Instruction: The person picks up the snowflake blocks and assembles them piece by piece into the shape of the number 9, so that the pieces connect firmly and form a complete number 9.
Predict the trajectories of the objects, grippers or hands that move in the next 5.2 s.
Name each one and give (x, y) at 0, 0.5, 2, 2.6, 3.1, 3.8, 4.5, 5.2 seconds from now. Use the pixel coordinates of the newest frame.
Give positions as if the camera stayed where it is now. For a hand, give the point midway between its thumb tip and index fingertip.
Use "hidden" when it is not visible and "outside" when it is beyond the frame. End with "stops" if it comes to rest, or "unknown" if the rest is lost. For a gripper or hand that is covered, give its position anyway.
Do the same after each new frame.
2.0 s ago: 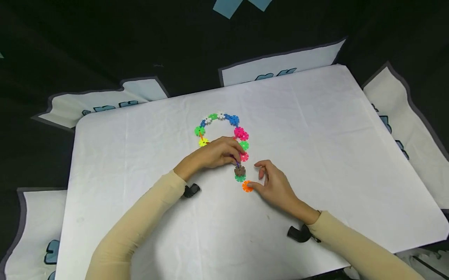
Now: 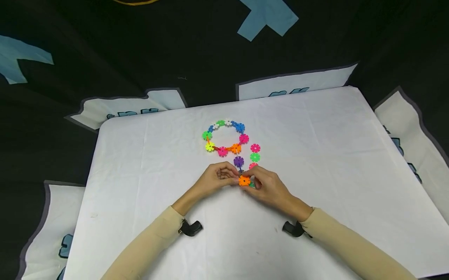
orange snowflake block: (244, 181) (231, 181) (235, 181) stops
teal snowflake block: (252, 184) (252, 184) (252, 184) (252, 184) (249, 187) (246, 189) (251, 190) (237, 198)
left hand: (232, 177) (222, 182) (230, 183) (230, 181) (223, 186) (223, 188) (225, 187) (225, 199)
right hand: (236, 182) (235, 177) (233, 178) (238, 179) (244, 188) (242, 190) (246, 192) (253, 163)

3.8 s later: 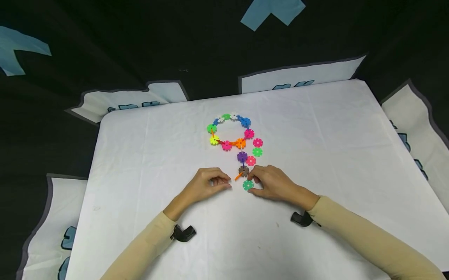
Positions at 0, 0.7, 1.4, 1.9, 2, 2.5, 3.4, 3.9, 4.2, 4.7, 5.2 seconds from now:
teal snowflake block: (248, 185) (253, 186) (238, 194) (227, 189) (223, 187) (223, 188) (218, 188) (214, 186) (210, 186) (210, 186) (214, 186)
coral pink snowflake block: (251, 161) (251, 161) (251, 161) (249, 165) (249, 165) (251, 173) (221, 195) stops
hot pink snowflake block: (257, 142) (257, 142) (257, 142) (261, 150) (259, 152) (259, 152) (259, 152) (254, 174) (231, 190) stops
light green snowflake block: (257, 152) (257, 152) (257, 152) (261, 163) (262, 169) (261, 173) (254, 185) (227, 203) stops
left hand: (225, 184) (227, 182) (227, 194) (223, 194) (220, 192) (219, 192) (216, 189) (213, 188) (210, 188) stops
right hand: (244, 186) (248, 187) (255, 158) (253, 172) (254, 177) (249, 174) (248, 200) (244, 196) (230, 206) (236, 176) (237, 176)

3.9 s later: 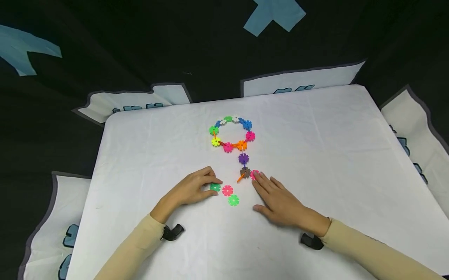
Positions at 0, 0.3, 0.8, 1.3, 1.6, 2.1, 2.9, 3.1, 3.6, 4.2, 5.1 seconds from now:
teal snowflake block: (215, 187) (212, 186) (211, 186) (215, 186) (231, 184) (235, 182) (240, 185) stops
coral pink snowflake block: (227, 191) (227, 191) (227, 191) (227, 191) (227, 191) (227, 191) (227, 191) (227, 191) (227, 191) (217, 188) (225, 175)
hot pink snowflake block: (255, 175) (232, 190) stops
left hand: (214, 188) (211, 188) (209, 188) (210, 187) (224, 186) (230, 183) (233, 185) (235, 184) (228, 184) (219, 192) (224, 185)
right hand: (245, 196) (230, 205) (237, 177) (238, 176) (238, 176) (239, 177) (240, 177) (241, 177) (241, 177) (239, 182) (238, 181)

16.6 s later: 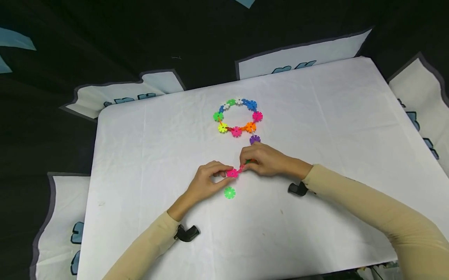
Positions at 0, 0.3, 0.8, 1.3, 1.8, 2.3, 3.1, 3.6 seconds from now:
light green snowflake block: (229, 193) (229, 193) (229, 193) (229, 193) (229, 193) (230, 191) (228, 182) (231, 182)
left hand: (227, 175) (229, 176) (231, 179) (235, 178) (227, 185) (222, 190) (221, 184) (225, 185)

